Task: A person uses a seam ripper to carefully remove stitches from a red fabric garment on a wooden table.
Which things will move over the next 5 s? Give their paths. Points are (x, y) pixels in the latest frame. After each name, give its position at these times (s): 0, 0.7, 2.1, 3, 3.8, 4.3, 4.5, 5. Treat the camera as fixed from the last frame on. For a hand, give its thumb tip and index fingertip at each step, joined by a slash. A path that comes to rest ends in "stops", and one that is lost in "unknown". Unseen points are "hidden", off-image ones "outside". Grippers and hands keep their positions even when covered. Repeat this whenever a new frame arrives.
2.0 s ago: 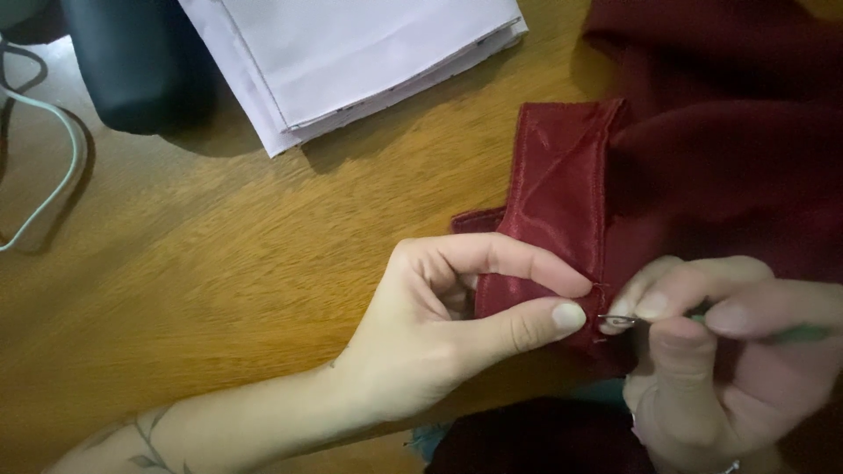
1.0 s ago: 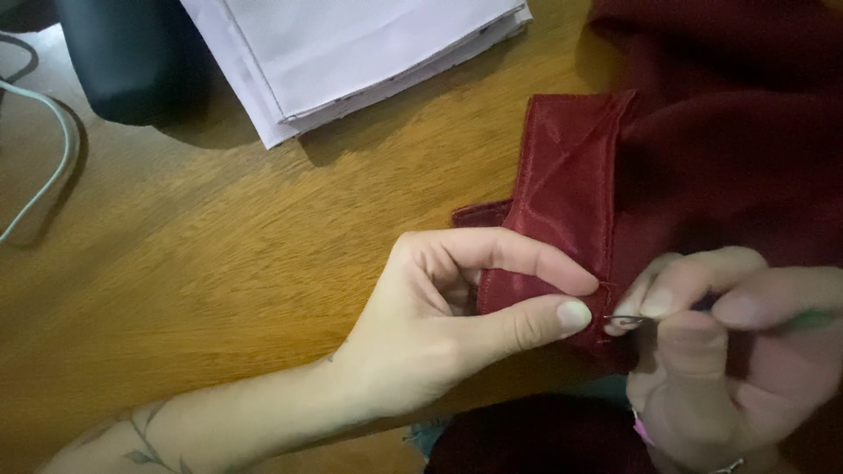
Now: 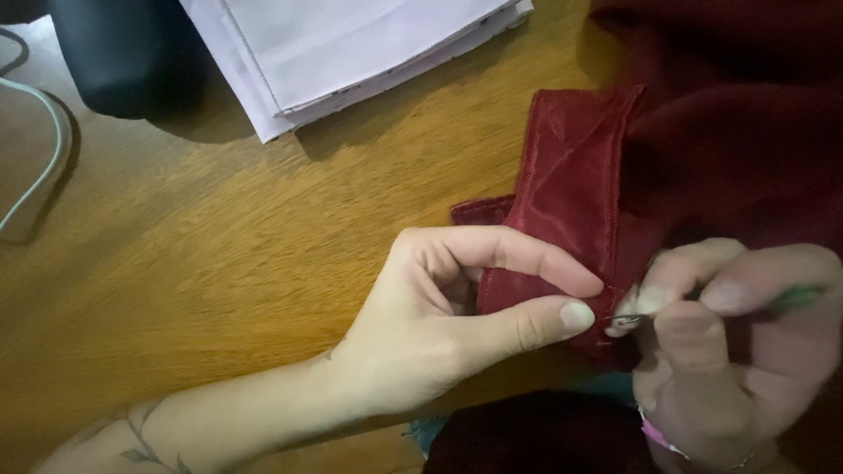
green-handled seam ripper: (709, 308) (680, 304) (730, 304) (705, 331) (700, 333) (692, 325) (696, 331) (699, 311)
dark red garment with satin band: (673, 180) (672, 186) (641, 166) (661, 181) (667, 184) (664, 188) (666, 192) (651, 175)
left hand: (583, 320)/(592, 287) (584, 327)/(590, 293) (559, 290)/(568, 259) (573, 314)/(587, 285) (576, 315)/(592, 290) (576, 319)/(584, 294) (573, 311)/(578, 289) (563, 294)/(570, 278)
right hand: (677, 298)/(718, 300) (670, 313)/(691, 304) (735, 325)/(752, 296) (691, 333)/(730, 330) (682, 332)/(723, 335) (674, 335)/(698, 321) (673, 347)/(708, 328) (696, 325)/(722, 309)

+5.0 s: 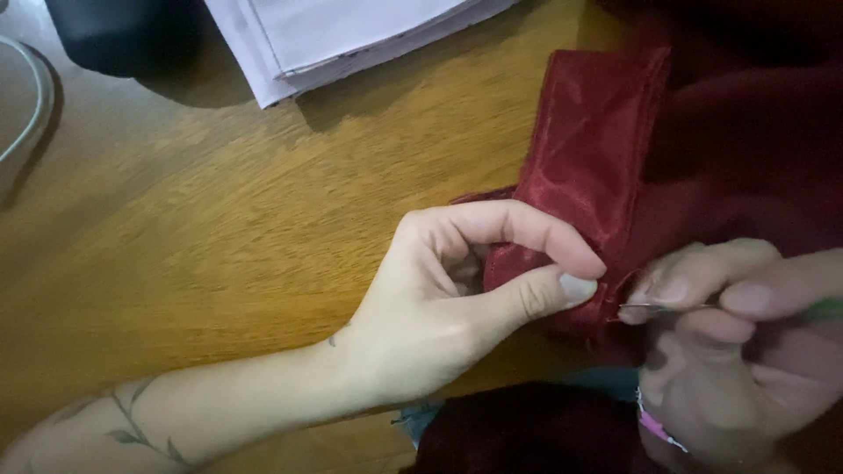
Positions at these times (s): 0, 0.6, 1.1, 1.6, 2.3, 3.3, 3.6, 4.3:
green-handled seam ripper: (718, 307) (707, 311) (701, 326) (720, 322) (710, 320) (702, 315) (700, 312) (697, 336)
dark red garment with satin band: (688, 161) (692, 163) (691, 176) (660, 143) (693, 158) (687, 161) (687, 161) (659, 147)
left hand: (585, 284)/(591, 268) (591, 296)/(597, 274) (588, 294)/(592, 281) (568, 250)/(574, 231) (589, 285)/(593, 260) (589, 287)/(588, 267) (589, 286)/(589, 268) (571, 252)/(573, 247)
right hand: (715, 321)/(741, 305) (689, 319)/(729, 316) (673, 327)/(708, 325) (708, 337)/(726, 319) (697, 325)/(737, 325) (687, 311)/(724, 320) (682, 306)/(710, 311) (660, 346)/(700, 329)

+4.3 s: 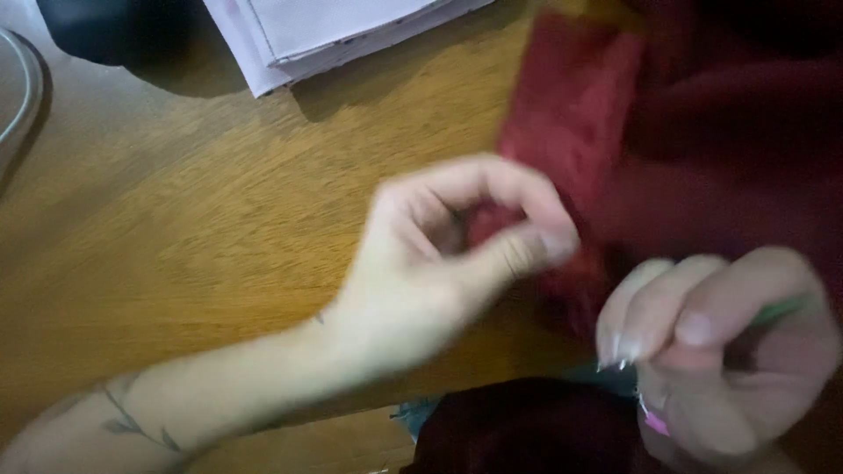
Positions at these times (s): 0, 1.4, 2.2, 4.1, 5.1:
green-handled seam ripper: (701, 337) (693, 320) (753, 351) outside (725, 333)
dark red garment with satin band: (665, 142) (699, 166) (737, 160) (798, 126) (705, 128)
left hand: (572, 251)/(575, 245) (593, 292)/(589, 275) (614, 313)/(597, 276) (607, 294)/(587, 253) (595, 295)/(540, 253)
right hand: (663, 347)/(704, 330) (658, 316)/(687, 311) (613, 367)/(668, 283) outside (687, 323)/(747, 331)

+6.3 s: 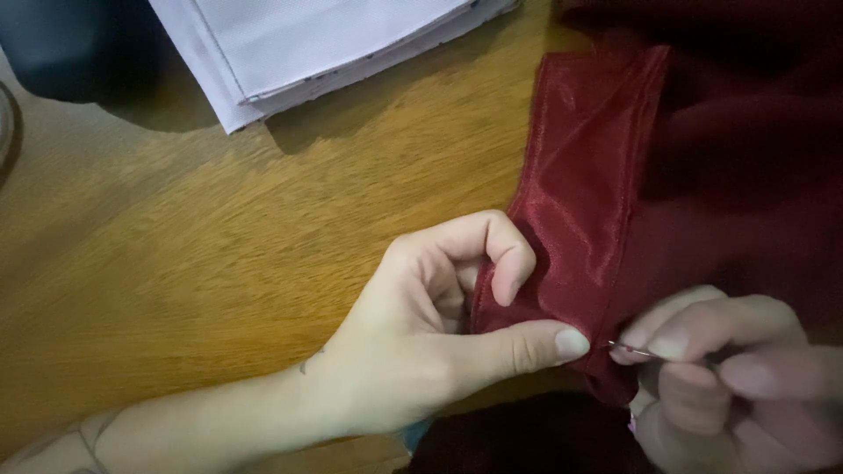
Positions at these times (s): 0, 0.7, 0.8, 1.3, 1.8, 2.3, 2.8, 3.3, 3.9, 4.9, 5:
green-handled seam ripper: (709, 365) (702, 362) (701, 361) (695, 342) (723, 339) (703, 353) (707, 351) (705, 353) (710, 347) (698, 339) (695, 345)
left hand: (579, 342)/(493, 311) (578, 340)/(491, 307) (580, 343)/(491, 307) (583, 346)/(490, 305) (585, 337)/(502, 315) (581, 333)/(537, 321) (578, 333)/(525, 321) stops
right hand: (686, 373)/(735, 373) (670, 354)/(720, 358) (666, 354)/(711, 354) (664, 340)/(704, 333) (706, 347)/(741, 339) (674, 360)/(725, 367) (678, 359)/(729, 367) (676, 351)/(727, 358) (678, 339)/(729, 349) (663, 333)/(704, 332) (663, 346)/(705, 338)

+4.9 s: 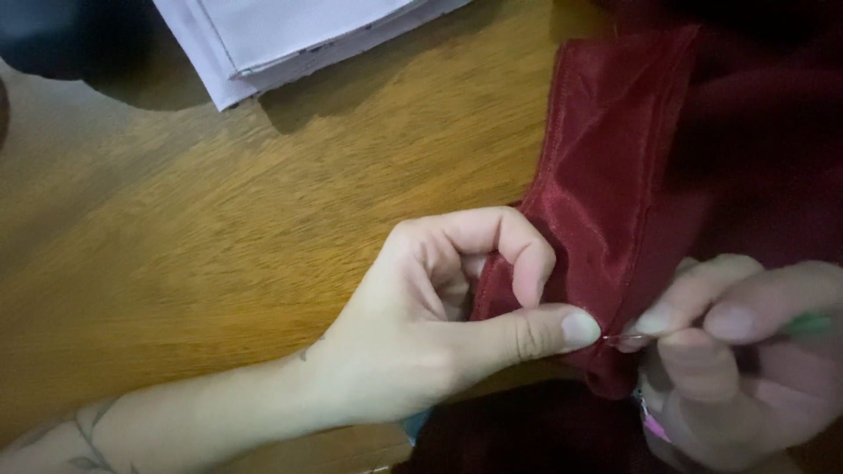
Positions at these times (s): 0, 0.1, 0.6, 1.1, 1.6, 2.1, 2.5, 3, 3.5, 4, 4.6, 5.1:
green-handled seam ripper: (709, 330) (705, 337) (719, 343) (717, 342) (716, 345) (704, 337) (699, 333) (725, 337) (711, 340) (707, 338) (703, 332) (692, 315)
left hand: (589, 327)/(520, 312) (589, 327)/(522, 314) (588, 321)/(515, 306) (586, 322)/(512, 307) (582, 321)/(510, 308) (583, 318)/(508, 306) (588, 323)/(501, 306) (581, 312)/(483, 283) (579, 312)/(485, 286) (580, 313)/(480, 287) (580, 310)/(469, 279) (582, 314)/(464, 281)
right hand: (671, 324)/(715, 323) (671, 337)/(716, 329) (696, 346)/(743, 349) (695, 344)/(745, 349) (687, 352)/(737, 358) (668, 337)/(719, 342) (661, 335)/(712, 324) (697, 338)/(741, 331) (683, 345)/(735, 348) (674, 334)/(717, 341) (656, 322)/(715, 329) (656, 314)/(695, 306)

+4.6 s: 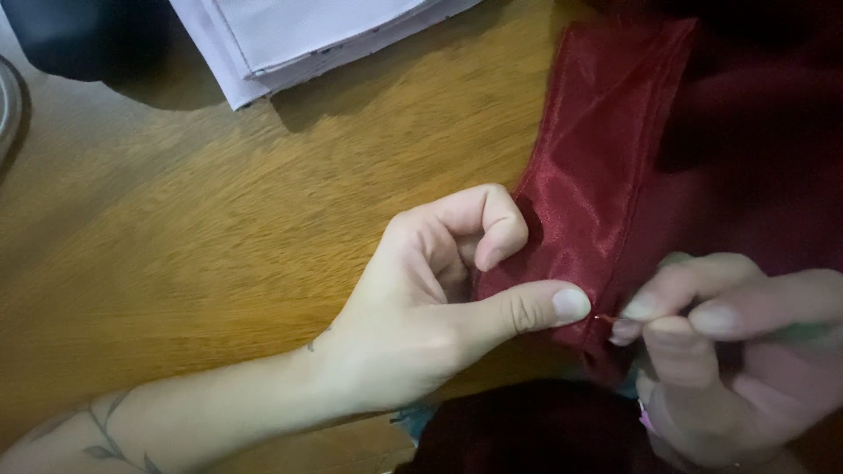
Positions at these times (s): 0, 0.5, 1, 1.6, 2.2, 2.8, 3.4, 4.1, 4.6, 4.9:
green-handled seam ripper: (701, 325) (690, 309) (673, 345) (743, 324) (704, 334) (699, 331) (698, 332) (705, 337) (698, 332) (697, 331)
dark red garment with satin band: (692, 155) (695, 160) (664, 152) (683, 150) (684, 154) (685, 157) (680, 160) (688, 159) (678, 161) (679, 163)
left hand: (580, 300)/(474, 271) (582, 304)/(469, 273) (563, 266)/(444, 259) (580, 297)/(502, 277) (582, 305)/(489, 272) (586, 306)/(484, 270) (576, 291)/(458, 269) (580, 300)/(469, 266) stops
right hand: (656, 316)/(712, 322) (656, 309)/(693, 301) (634, 360)/(670, 345) (716, 319)/(767, 325) (676, 323)/(723, 334) (662, 314)/(703, 328) (661, 348)/(700, 330) (677, 332)/(726, 335) (669, 323)/(726, 332) (664, 320)/(721, 334)

